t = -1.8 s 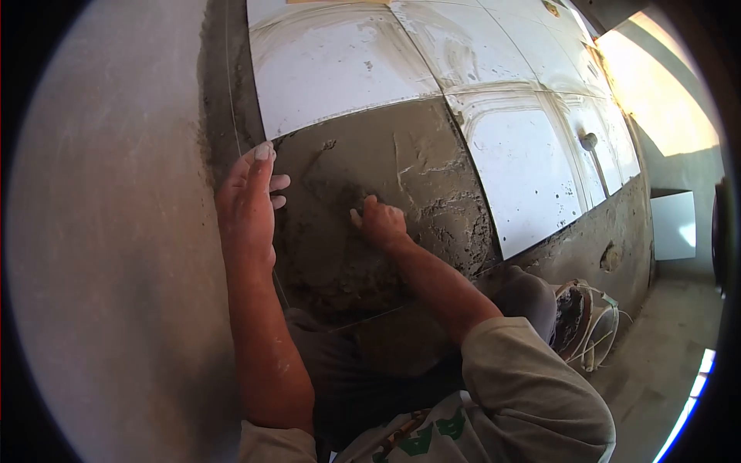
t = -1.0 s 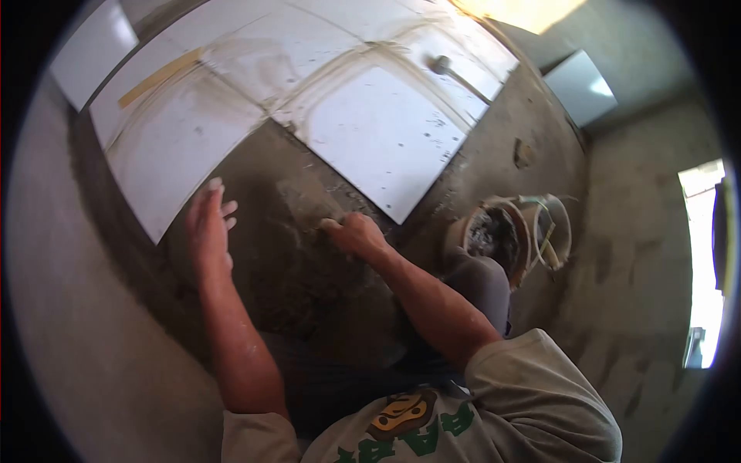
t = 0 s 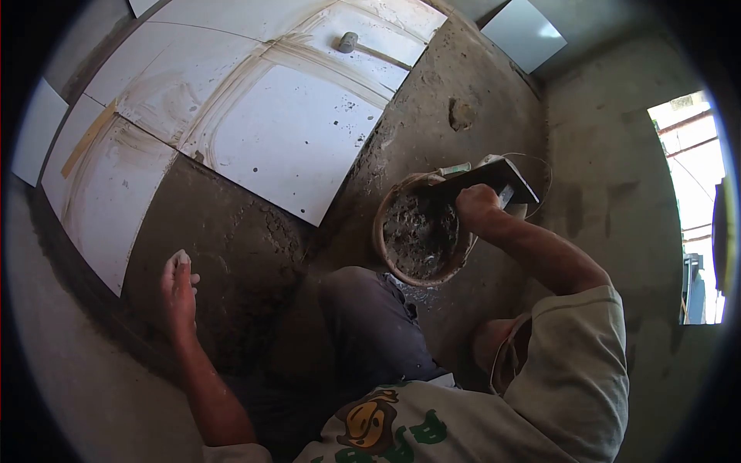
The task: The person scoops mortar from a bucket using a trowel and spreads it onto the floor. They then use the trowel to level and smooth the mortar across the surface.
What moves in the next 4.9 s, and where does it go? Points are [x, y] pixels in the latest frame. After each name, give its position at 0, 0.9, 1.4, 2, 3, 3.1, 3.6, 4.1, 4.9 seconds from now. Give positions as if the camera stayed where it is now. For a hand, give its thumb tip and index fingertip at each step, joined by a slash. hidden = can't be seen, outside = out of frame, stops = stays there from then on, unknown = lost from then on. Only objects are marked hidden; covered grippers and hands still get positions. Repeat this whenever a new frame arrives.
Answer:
flat rectangular trowel: [486, 185] [492, 195] [448, 181] [459, 195] [460, 248] [453, 252] [436, 254] [438, 255] [461, 276]
terracotta-coloured mortar bucket: [421, 231] [421, 231] [422, 232] [424, 232] [428, 232] [427, 232] [422, 227] [424, 224] [442, 239]
left hand: [184, 255]/[183, 253] [255, 292]/[248, 286] [383, 241]/[363, 245] [381, 239]/[385, 249] [400, 235]/[395, 244] [397, 233]/[392, 243] [384, 227]/[379, 239] [384, 216]/[379, 229] [436, 259]/[430, 269]
right hand: [467, 211]/[469, 207] [482, 218]/[484, 213] [440, 217]/[439, 211] [468, 222]/[465, 214] [452, 264]/[464, 258] [443, 266]/[455, 259] [426, 255]/[439, 256] [425, 248]/[438, 259] [463, 275]/[463, 283]

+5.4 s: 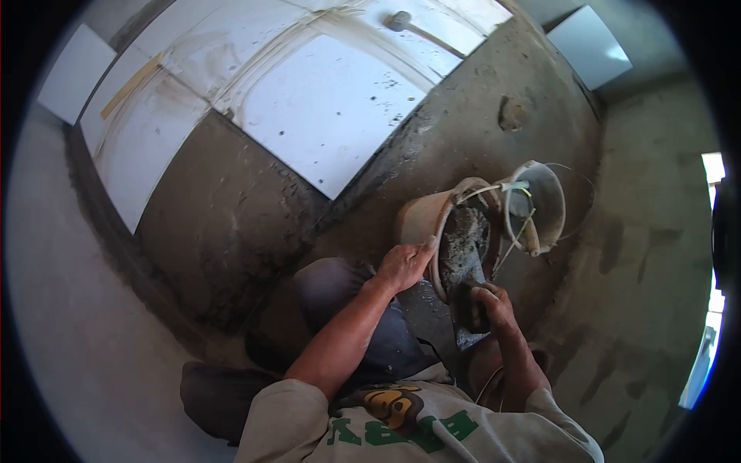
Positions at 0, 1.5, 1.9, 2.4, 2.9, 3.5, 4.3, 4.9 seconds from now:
flat rectangular trowel: [467, 289] [239, 245] [230, 277] [237, 270] [240, 268] [237, 262] [209, 223] [208, 267]
terracotta-coloured mortar bucket: [449, 237] [387, 288] stops
left hand: [435, 241]/[429, 264] [142, 396]/[141, 385] [153, 391]/[147, 382] [164, 390]/[153, 377] [173, 386]/[159, 371] [173, 384]/[160, 370] [181, 390]/[166, 373] [185, 400]/[170, 382]
right hand: [476, 291]/[473, 298] [256, 264]/[254, 249] [237, 279]/[243, 262] [246, 273]/[251, 256] [245, 269]/[248, 253] [243, 265]/[247, 249] [212, 226]/[221, 210] [201, 260]/[213, 246]

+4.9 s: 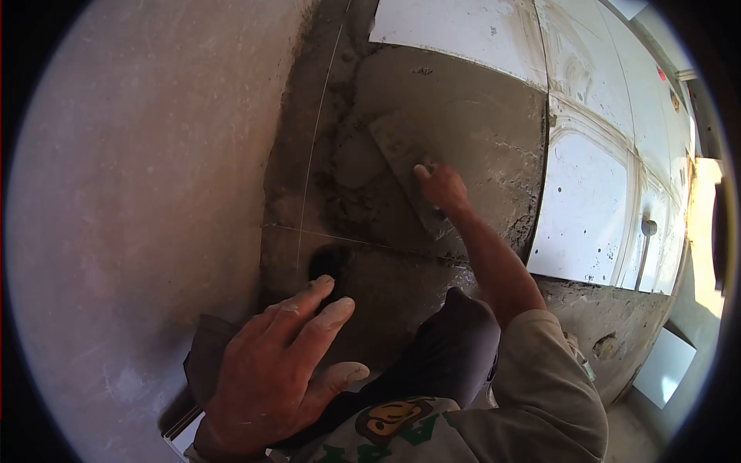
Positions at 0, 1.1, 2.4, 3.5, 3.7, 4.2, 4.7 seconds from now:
flat rectangular trowel: [411, 174] [419, 148] [519, 201] [565, 342] [586, 379] [566, 407] [543, 422]
terracotta-coloured mortar bucket: [496, 391] [496, 391] [496, 391] [496, 391] [496, 391] [535, 373] [540, 375]
left hand: [368, 375]/[341, 307] [387, 394]/[378, 327] [444, 378]/[439, 326] [516, 299]/[509, 271] [553, 321]/[545, 303] [536, 355]/[521, 338] [548, 361]/[526, 340]
right hand: [421, 166]/[435, 169] [419, 166]/[439, 166] [520, 204]/[526, 217] [557, 368]/[548, 358] [571, 400]/[563, 391] [550, 410]/[554, 408] [529, 428]/[527, 430]

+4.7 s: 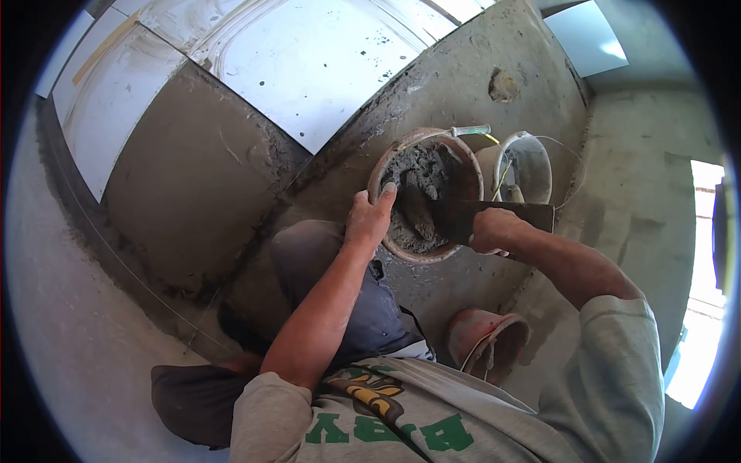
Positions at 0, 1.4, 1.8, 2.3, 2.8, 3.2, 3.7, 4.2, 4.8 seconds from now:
flat rectangular trowel: [492, 220] [442, 231] [337, 224] [311, 177] [294, 182] [287, 194] [261, 155] [309, 220] [285, 216]
left hand: [392, 186]/[367, 194] [277, 175]/[295, 170] [119, 249]/[148, 229] [123, 284]/[124, 260] [134, 289]/[134, 269] [128, 270]/[136, 241] [131, 188]/[152, 173] [159, 131]/[189, 127] [175, 119]/[207, 119]
right hand: [483, 242]/[487, 244] [458, 236]/[460, 249] [354, 227]/[357, 237] [300, 212]/[307, 192] [293, 218]/[306, 204] [287, 207]/[308, 203] [260, 159]/[288, 152] [305, 234]/[324, 238] [284, 229]/[298, 237]

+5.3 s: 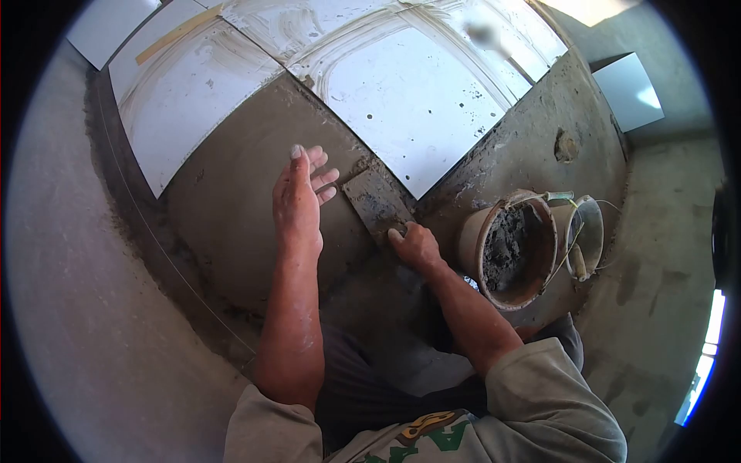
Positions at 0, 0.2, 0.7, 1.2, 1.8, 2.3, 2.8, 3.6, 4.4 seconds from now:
flat rectangular trowel: [388, 218] [391, 220] [388, 216] [389, 205] [378, 215] [378, 219] [380, 200] [324, 241] [223, 264]
left hand: [295, 146]/[318, 151] [275, 151]/[301, 155] [277, 158]/[306, 160] [280, 161]/[309, 165] [294, 164]/[321, 170] [306, 157]/[330, 165] [307, 157]/[330, 167] [270, 166]/[301, 168] [206, 203]/[243, 190]
right hand: [391, 232]/[406, 232] [397, 233]/[412, 233] [397, 228]/[411, 228] [397, 203]/[409, 206] [380, 221]/[395, 221] [382, 222]/[398, 220] [387, 197]/[399, 201] [324, 257]/[343, 254] [275, 290]/[291, 281]

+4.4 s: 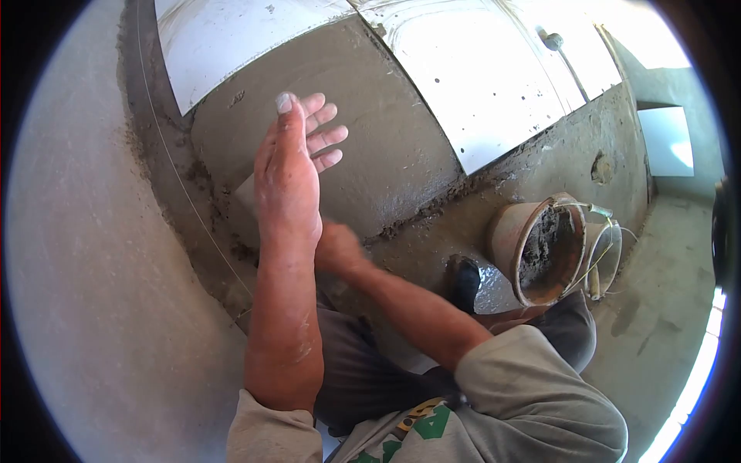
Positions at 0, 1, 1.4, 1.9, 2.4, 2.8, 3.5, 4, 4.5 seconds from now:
flat rectangular trowel: [248, 194] [276, 259] [264, 177] [317, 110] [451, 151] [601, 235] [559, 268] [554, 271] [564, 271]
terracotta-coloured mortar bucket: [541, 249] [541, 249] [541, 249] [541, 249] [541, 249] [541, 249] [564, 245] [566, 245] [538, 239]
left hand: [281, 95]/[318, 102] [305, 188]/[295, 188] [295, 209]/[278, 192] [272, 233]/[249, 201] [312, 137]/[312, 125] [484, 136]/[468, 147] [540, 244]/[520, 232] [524, 250]/[515, 231] [387, 97]/[373, 96]
right hand: [302, 235]/[320, 228] [282, 256]/[300, 243] [274, 185]/[289, 164] [320, 124]/[338, 119] [341, 234]/[355, 221] [608, 254]/[614, 253] [562, 283]/[567, 287] [551, 280]/[556, 282] [577, 289]/[577, 288]

